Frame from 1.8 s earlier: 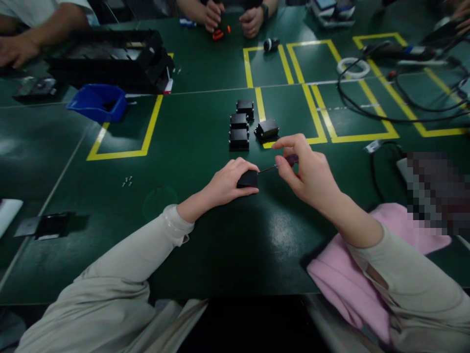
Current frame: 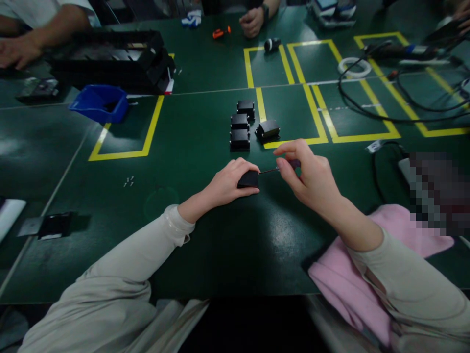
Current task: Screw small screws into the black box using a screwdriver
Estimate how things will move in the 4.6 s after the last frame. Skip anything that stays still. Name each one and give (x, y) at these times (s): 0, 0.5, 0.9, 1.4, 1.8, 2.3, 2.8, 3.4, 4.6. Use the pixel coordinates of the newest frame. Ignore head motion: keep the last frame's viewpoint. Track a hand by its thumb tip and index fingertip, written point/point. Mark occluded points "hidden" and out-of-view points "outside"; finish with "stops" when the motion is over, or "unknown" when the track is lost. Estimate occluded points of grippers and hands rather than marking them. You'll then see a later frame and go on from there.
dark-handled screwdriver: (283, 166) (282, 165) (282, 164) (282, 164) (282, 164) (282, 164) (282, 166) (283, 165) (276, 152)
right hand: (278, 162)/(274, 156) (274, 162)/(280, 163) (277, 162)/(276, 158) (275, 161)/(277, 159) (279, 161)/(276, 155) (279, 161)/(276, 155) (274, 160)/(278, 164) (277, 154)/(285, 165) (269, 140)/(266, 139)

